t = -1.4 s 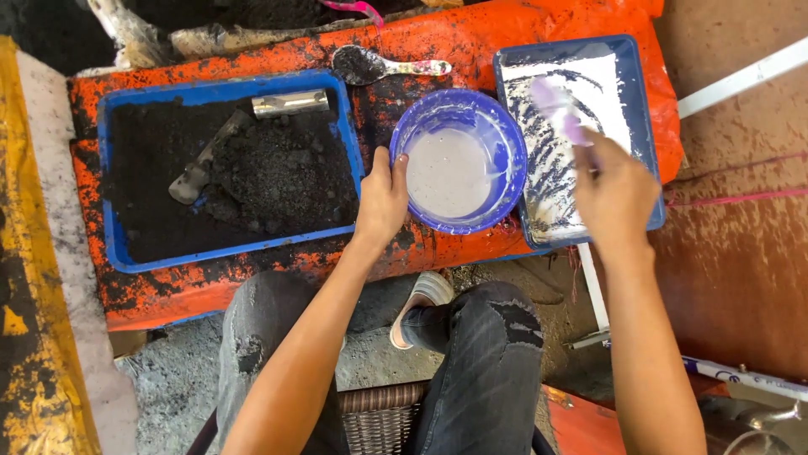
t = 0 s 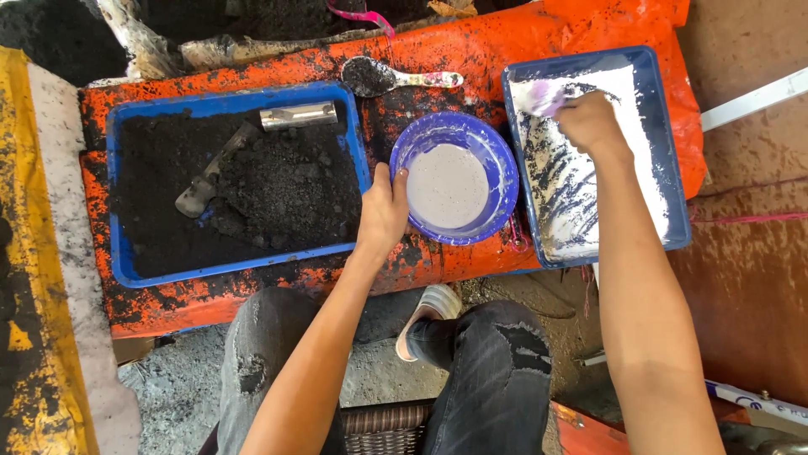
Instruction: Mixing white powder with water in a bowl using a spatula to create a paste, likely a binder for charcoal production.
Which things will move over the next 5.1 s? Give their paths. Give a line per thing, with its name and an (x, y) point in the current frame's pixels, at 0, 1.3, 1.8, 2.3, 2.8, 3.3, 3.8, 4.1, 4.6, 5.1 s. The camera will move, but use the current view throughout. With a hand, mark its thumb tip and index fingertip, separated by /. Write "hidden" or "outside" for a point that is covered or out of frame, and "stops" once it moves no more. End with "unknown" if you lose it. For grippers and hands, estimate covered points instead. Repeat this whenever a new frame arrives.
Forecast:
light purple spatula: (550, 101) (569, 139) (549, 143) (603, 106) (566, 196) (587, 181) (570, 157) (594, 117) (584, 215) (579, 227)
right hand: (568, 120)/(563, 122) (613, 157)/(586, 144) (587, 176)/(560, 144) (615, 129)/(613, 112) (592, 211)/(580, 198) (609, 200)/(607, 183) (597, 174)/(589, 164) (607, 138)/(605, 124) (617, 209)/(605, 209) (606, 230)/(594, 224)

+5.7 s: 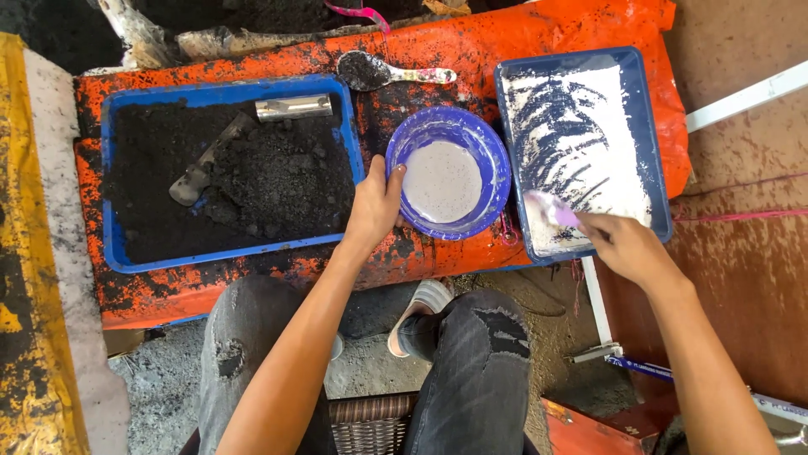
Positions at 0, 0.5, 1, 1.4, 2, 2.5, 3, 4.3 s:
light purple spatula: (563, 215) (590, 222) (636, 202) (648, 188) (623, 169) (606, 192) (565, 191) (619, 205)
right hand: (585, 228)/(576, 218) (621, 245)/(607, 229) (659, 232)/(648, 218) (662, 211)/(654, 202) (640, 194)/(635, 182) (630, 207)/(623, 195) (590, 197)/(583, 190) (646, 214)/(637, 206)

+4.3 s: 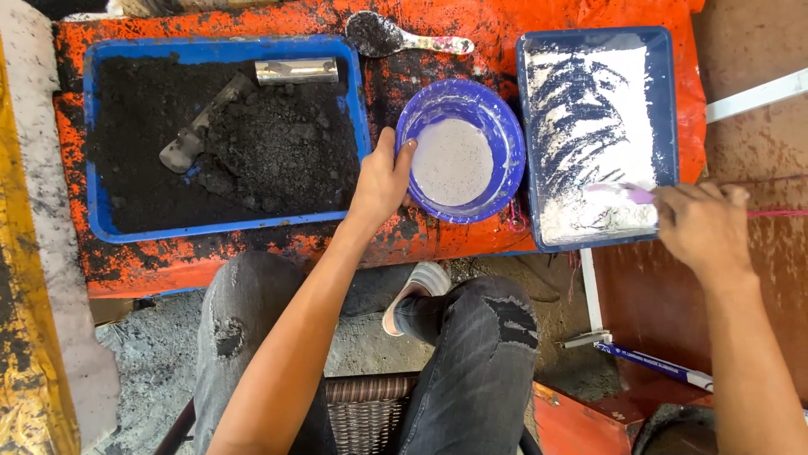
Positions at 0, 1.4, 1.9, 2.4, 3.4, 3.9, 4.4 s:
light purple spatula: (634, 195) (574, 220) (592, 211) (511, 153) hidden hidden hidden
left hand: (413, 144)/(404, 156) (414, 143)/(405, 156) (415, 143)/(407, 155) (409, 143)/(403, 154) (324, 66)/(329, 67) (282, 94)/(282, 86) (313, 94)/(308, 68)
right hand: (662, 205)/(652, 197) (590, 214)/(584, 223) (605, 208)/(596, 211) (538, 158)/(533, 148) unknown

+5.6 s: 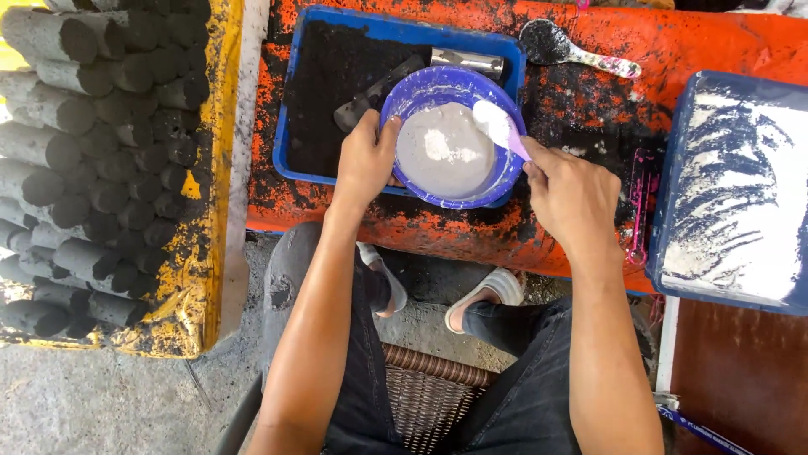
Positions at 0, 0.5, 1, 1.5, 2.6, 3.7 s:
light purple spatula: (510, 138) (463, 139) (493, 142) (458, 173) (461, 135) (455, 120)
left hand: (391, 121)/(391, 143) (401, 121)/(394, 125) (403, 124)/(398, 127) (405, 126)/(398, 128) (400, 125)/(399, 133) (404, 126)/(397, 127)
right hand: (530, 167)/(522, 148) (469, 153)/(462, 143) (506, 152)/(495, 158) (466, 192)/(459, 201) (470, 150)/(465, 152) (460, 135)/(465, 124)

